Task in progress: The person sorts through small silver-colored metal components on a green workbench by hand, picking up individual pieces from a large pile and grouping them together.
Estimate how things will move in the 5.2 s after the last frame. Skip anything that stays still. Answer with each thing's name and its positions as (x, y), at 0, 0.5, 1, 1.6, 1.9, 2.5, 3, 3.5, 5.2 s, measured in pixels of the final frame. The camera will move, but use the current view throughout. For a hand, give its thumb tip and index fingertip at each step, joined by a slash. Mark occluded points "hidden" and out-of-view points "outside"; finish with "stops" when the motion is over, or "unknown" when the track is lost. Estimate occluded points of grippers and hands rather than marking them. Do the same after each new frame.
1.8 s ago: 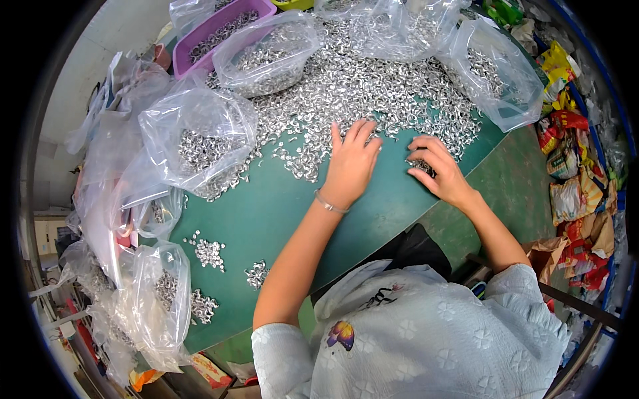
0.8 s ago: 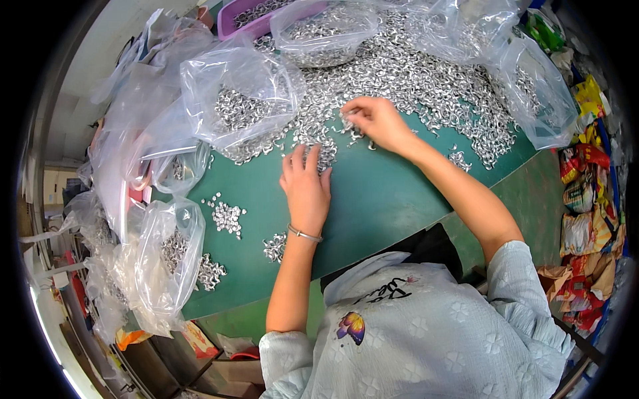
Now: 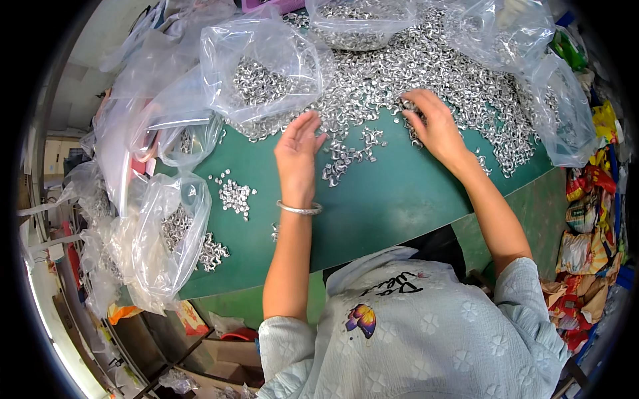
left hand: (322, 133)/(315, 114) (339, 161)/(341, 147) (346, 173)/(344, 150) (114, 337)/(102, 325) outside/(129, 389) (331, 179)/(329, 165) (364, 197)/(367, 181) (434, 209)/(445, 197) (344, 197)/(344, 186)
right hand: (406, 119)/(403, 100) (392, 142)/(393, 135) (374, 165)/(363, 150) (379, 162)/(373, 148) (371, 165)/(371, 159) (372, 162)/(371, 156) (409, 197)/(410, 190) (390, 183)/(390, 182) (418, 231)/(415, 220)

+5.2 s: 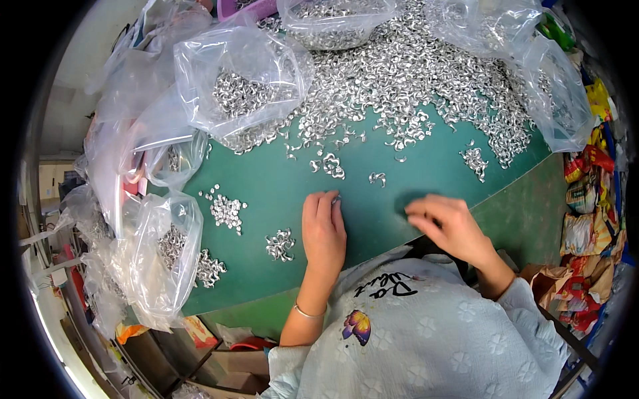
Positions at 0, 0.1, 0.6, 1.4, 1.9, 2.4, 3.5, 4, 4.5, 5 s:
small bunch of curved silver metal pieces: (336, 198) (338, 198) (373, 178) (365, 197) (355, 204) (352, 208) (338, 215) stops
left hand: (335, 204)/(334, 193) (337, 203)/(338, 191) (386, 196)/(383, 172) (384, 215)/(377, 190) (372, 218)/(370, 196) (361, 221)/(360, 206) (354, 225)/(351, 210) (357, 227)/(352, 211) (298, 248)/(278, 232) (264, 225)/(264, 202)
right hand: (414, 232)/(410, 221) (398, 200)/(393, 189) (413, 182)/(417, 175) (393, 178)/(388, 165) (405, 170)/(393, 172) (425, 184)/(424, 174) (397, 168)/(397, 161) (380, 199)/(383, 195) (270, 202)/(270, 197) (326, 176)/(315, 163)

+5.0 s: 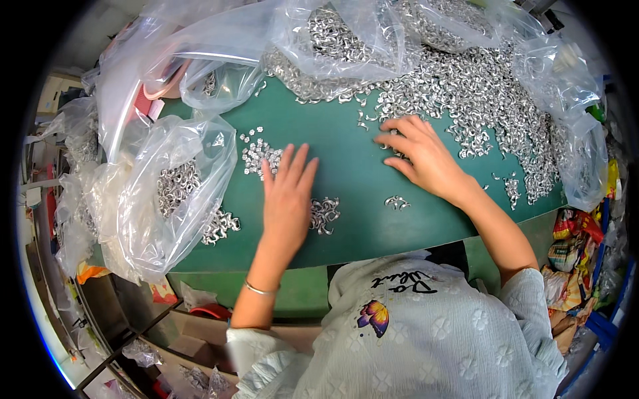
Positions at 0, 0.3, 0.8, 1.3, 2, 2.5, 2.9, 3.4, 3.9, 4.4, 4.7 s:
cluster of shiny curved metal clips: (398, 149) (421, 143) (423, 152) hidden hidden hidden hidden hidden hidden hidden hidden
left hand: (301, 186)/(311, 161) (285, 171)/(289, 159) (351, 142)/(353, 132) (352, 157)/(358, 147) (353, 155)/(359, 147) (362, 171)/(371, 160) (342, 164)/(350, 152) (345, 166)/(348, 153) (339, 168)/(342, 149) (317, 165)/(313, 144) (315, 180)/(310, 146)
right hand: (389, 157)/(384, 141) (416, 137)/(413, 119) (416, 129)/(415, 119) (416, 145)/(410, 129) (407, 142)/(411, 137) (403, 154)/(402, 149) (393, 144)/(394, 138) (381, 116)/(382, 113) (363, 122)/(365, 114) (347, 151)/(348, 145) (341, 163)/(330, 141)

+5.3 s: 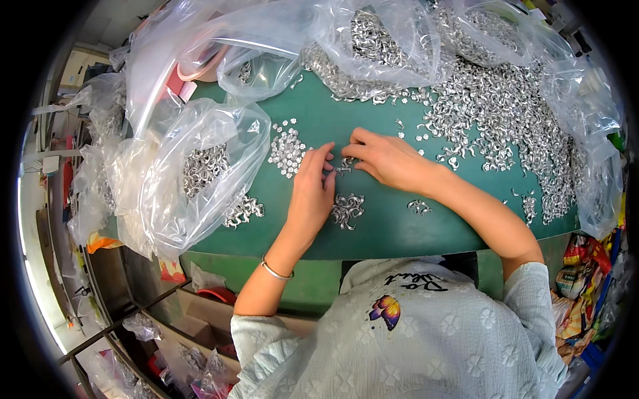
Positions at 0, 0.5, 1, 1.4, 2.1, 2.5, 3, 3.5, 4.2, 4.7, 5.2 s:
small bunch of curved silver metal pieces: (418, 206) (418, 206) (418, 206) (418, 206) (418, 206) (418, 206) (418, 206) (418, 210) (357, 201) hidden hidden
left hand: (335, 176)/(334, 146) (341, 173)/(334, 163) (330, 168)/(328, 162) (336, 191)/(336, 184) (388, 214)/(391, 194) (411, 218)/(415, 191) (402, 218)/(407, 186) (419, 212)/(417, 198) (360, 197)/(352, 180) (349, 194)/(348, 185) (352, 194)/(350, 181)
right hand: (361, 169)/(348, 153) (367, 168)/(350, 152) (363, 167)/(350, 154) (356, 178)/(343, 170) (427, 187)/(419, 175) (441, 204)/(432, 189) (437, 211)/(424, 189) (442, 211)/(441, 201) (491, 212)/(495, 203) (497, 202)/(504, 200) (514, 210)/(527, 191)

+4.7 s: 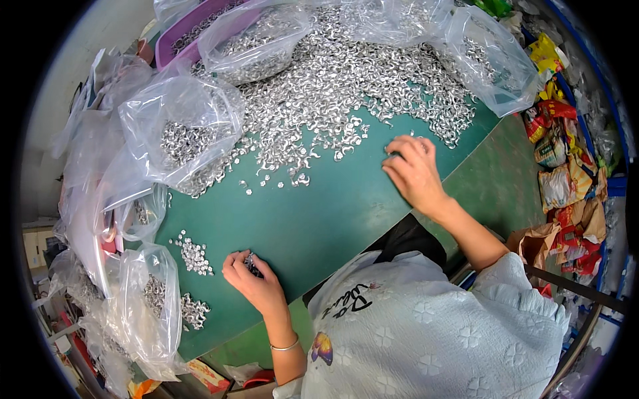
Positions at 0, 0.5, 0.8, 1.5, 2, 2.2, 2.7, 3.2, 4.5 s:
left hand: (254, 258)/(246, 253) (255, 257)/(245, 249) (303, 223)/(287, 201) (292, 192)/(285, 168) (313, 216)/(309, 190) (290, 214)/(287, 191) (298, 234)/(289, 218) (314, 220)/(307, 204) (287, 176)/(284, 165)
right hand: (386, 170)/(389, 164) (410, 163)/(410, 135) (390, 175)/(387, 145) (309, 201)/(290, 171) (358, 169)/(350, 156) (357, 175)/(352, 163) (339, 192)/(334, 182) (352, 181)/(342, 171) (324, 159)/(321, 156)

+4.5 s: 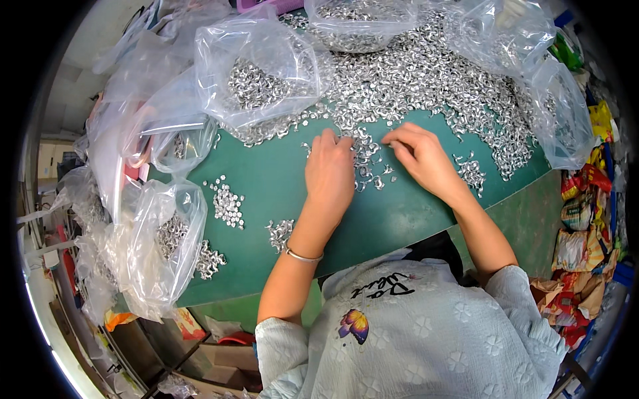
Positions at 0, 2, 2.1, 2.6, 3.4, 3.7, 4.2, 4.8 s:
left hand: (350, 153)/(351, 142) (205, 256)/(204, 247) (215, 255)/(210, 245) (332, 152)/(329, 132) (341, 134)/(352, 130) (338, 126)/(340, 122) (329, 144)/(328, 134) (350, 143)/(348, 130)
right hand: (392, 149)/(390, 145) (377, 142)/(376, 134) (380, 141)/(377, 135) (379, 144)/(374, 130) (378, 135)/(371, 122) (368, 113)/(358, 103) (372, 114)/(370, 111) (401, 120)/(391, 110)

